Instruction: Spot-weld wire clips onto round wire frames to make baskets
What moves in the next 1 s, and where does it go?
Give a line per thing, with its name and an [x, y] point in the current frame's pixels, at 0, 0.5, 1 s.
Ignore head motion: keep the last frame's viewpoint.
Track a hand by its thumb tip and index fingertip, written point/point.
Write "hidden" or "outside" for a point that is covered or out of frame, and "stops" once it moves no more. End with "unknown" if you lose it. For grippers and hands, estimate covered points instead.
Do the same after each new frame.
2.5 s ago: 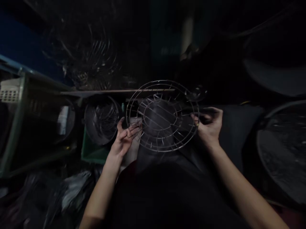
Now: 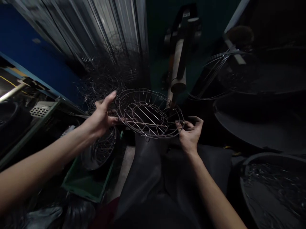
round wire basket frame: [148, 114] [156, 99] [150, 107]
right hand: [176, 122]/[189, 119] [179, 115]/[192, 114] [177, 113]/[188, 111]

